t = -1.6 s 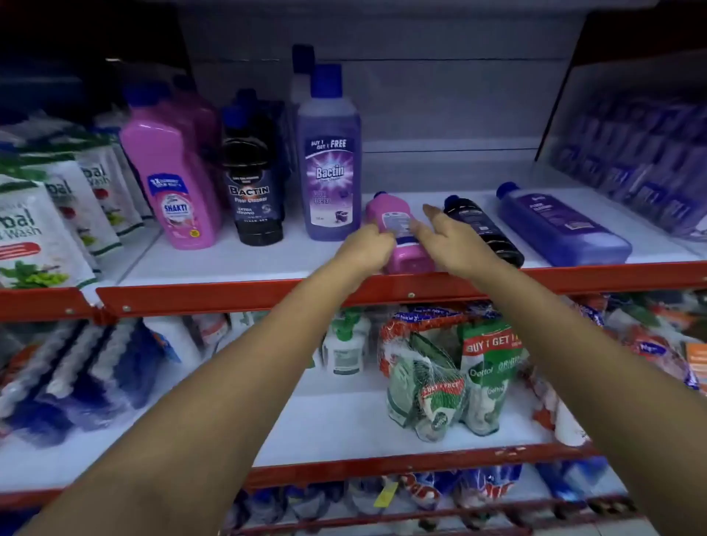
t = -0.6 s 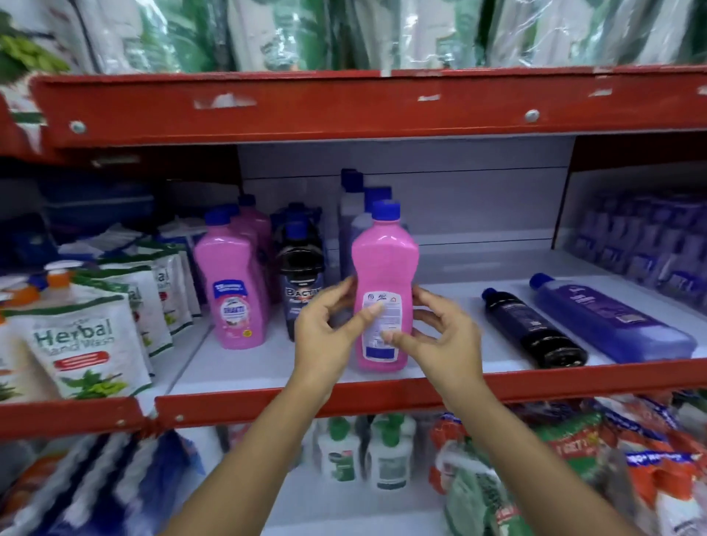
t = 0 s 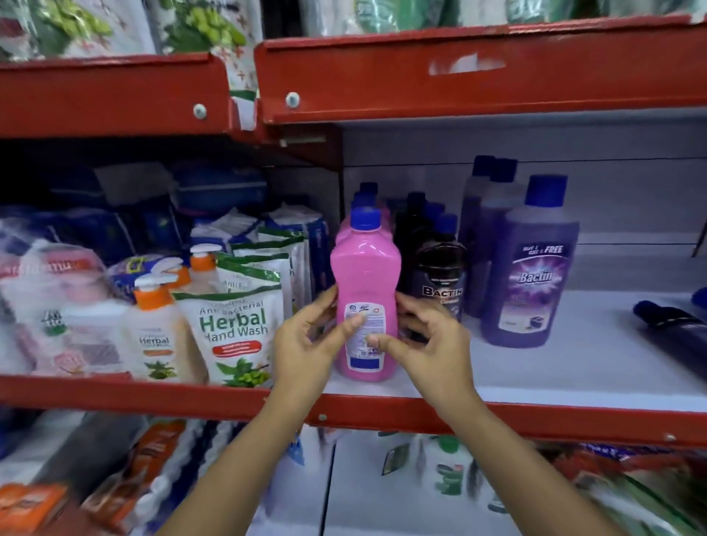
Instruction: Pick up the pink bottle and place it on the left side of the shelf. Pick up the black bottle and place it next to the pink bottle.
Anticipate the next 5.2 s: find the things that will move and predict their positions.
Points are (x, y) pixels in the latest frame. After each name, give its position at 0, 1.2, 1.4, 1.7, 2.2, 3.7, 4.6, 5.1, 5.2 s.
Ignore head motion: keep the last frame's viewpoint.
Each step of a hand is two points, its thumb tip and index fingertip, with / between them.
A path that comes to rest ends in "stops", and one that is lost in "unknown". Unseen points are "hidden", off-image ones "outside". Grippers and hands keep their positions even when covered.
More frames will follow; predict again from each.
black floor cleaner bottle: (679, 333) (679, 333) (679, 333) (679, 333) (679, 333) (474, 314) (471, 314) (462, 312) (461, 312)
left hand: (359, 321)/(345, 286) (369, 334)/(344, 305) (363, 330)/(340, 308) (368, 340)/(331, 306) (666, 385)/(616, 333) (494, 317)/(473, 298) (479, 330)/(463, 305) (482, 337)/(438, 308) (480, 336)/(437, 308)
right hand: (368, 339)/(389, 293) (372, 342)/(389, 298) (376, 340)/(393, 289) (394, 339)/(405, 292) (690, 375)/(678, 317) (497, 347)/(518, 302) (468, 359)/(477, 305) (480, 351)/(485, 302) (478, 352)/(482, 304)

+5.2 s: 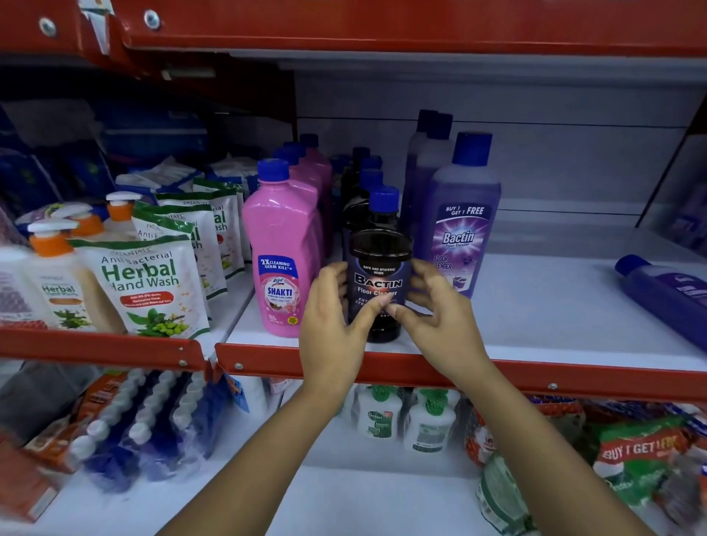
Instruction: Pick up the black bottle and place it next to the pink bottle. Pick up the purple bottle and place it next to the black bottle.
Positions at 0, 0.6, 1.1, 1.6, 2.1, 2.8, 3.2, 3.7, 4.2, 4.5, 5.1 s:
purple floor cleaner bottle: (672, 296) (672, 296) (660, 313) (664, 291) (550, 261) (483, 256) (494, 258) (494, 256) (486, 258) (482, 255) (483, 252)
left hand: (388, 291)/(353, 264) (536, 350)/(509, 298) outside/(653, 294) (705, 268)/(702, 278) (592, 284)/(551, 247) (458, 278)/(452, 248) (478, 283)/(481, 275) (493, 292)/(472, 273) (468, 271)/(449, 255) (461, 272)/(449, 264) (430, 320)/(417, 291)
right hand: (390, 307)/(399, 261) (550, 332)/(561, 279) outside outside (601, 309)/(614, 268) (502, 298)/(534, 271) (487, 317)/(522, 253) (485, 313)/(504, 267) (496, 327)/(505, 281) (497, 309)/(502, 272) (474, 317)/(508, 277)

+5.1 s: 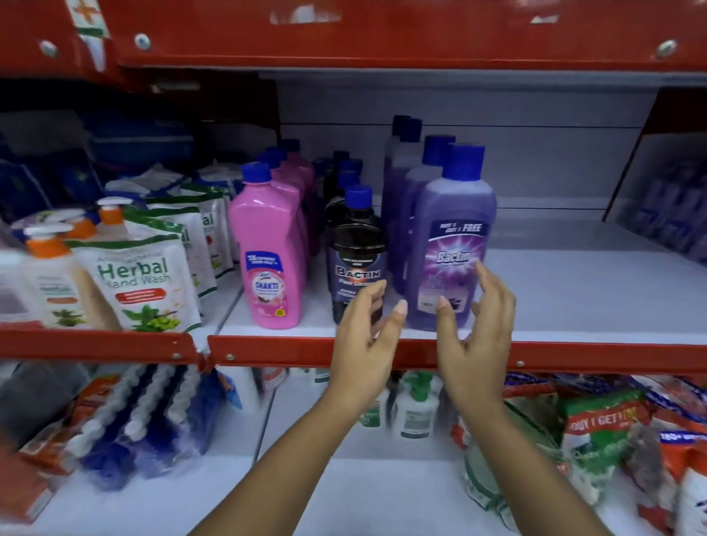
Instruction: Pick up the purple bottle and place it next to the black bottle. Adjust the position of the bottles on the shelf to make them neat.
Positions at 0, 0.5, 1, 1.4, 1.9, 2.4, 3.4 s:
left hand: (404, 305)/(393, 280) (255, 267)/(237, 254) (250, 267)/(239, 271) (250, 274)/(233, 271) (329, 262)/(334, 251) (313, 270)/(332, 258) (420, 248)/(413, 251)
right hand: (443, 301)/(473, 264) (275, 280)/(299, 260) (266, 277)/(289, 276) (278, 283)/(289, 270) (366, 267)/(378, 262) (361, 275)/(362, 277) (474, 264)/(474, 275)

